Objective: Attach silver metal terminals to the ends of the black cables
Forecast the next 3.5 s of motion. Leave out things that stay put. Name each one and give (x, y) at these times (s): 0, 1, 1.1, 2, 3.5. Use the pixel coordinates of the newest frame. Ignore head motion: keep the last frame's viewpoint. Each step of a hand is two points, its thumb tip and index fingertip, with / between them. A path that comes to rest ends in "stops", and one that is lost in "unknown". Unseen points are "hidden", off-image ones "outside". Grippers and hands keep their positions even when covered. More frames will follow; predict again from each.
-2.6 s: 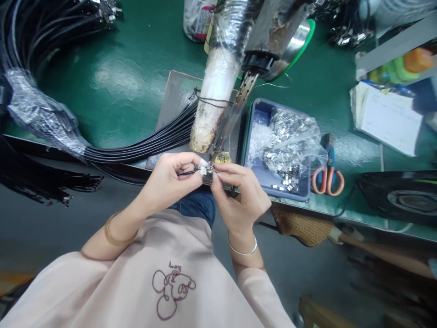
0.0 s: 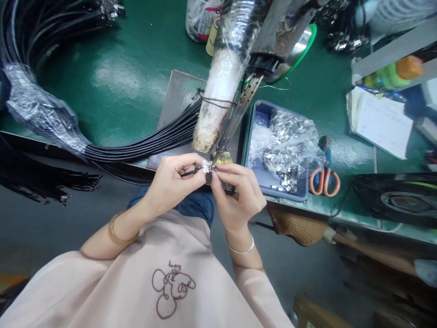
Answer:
single black cable: (189, 172) (192, 179) (196, 203) (186, 185) (185, 182)
small silver metal terminal: (211, 167) (217, 179) (217, 205) (204, 183) (215, 178)
left hand: (206, 172)/(207, 176) (212, 182)/(205, 191) (215, 205)/(201, 215) (200, 183)/(196, 188) (209, 182)/(209, 185)
right hand: (214, 172)/(212, 177) (221, 185)/(220, 191) (263, 197)/(255, 204) (248, 180)/(252, 183) (244, 181)/(242, 179)

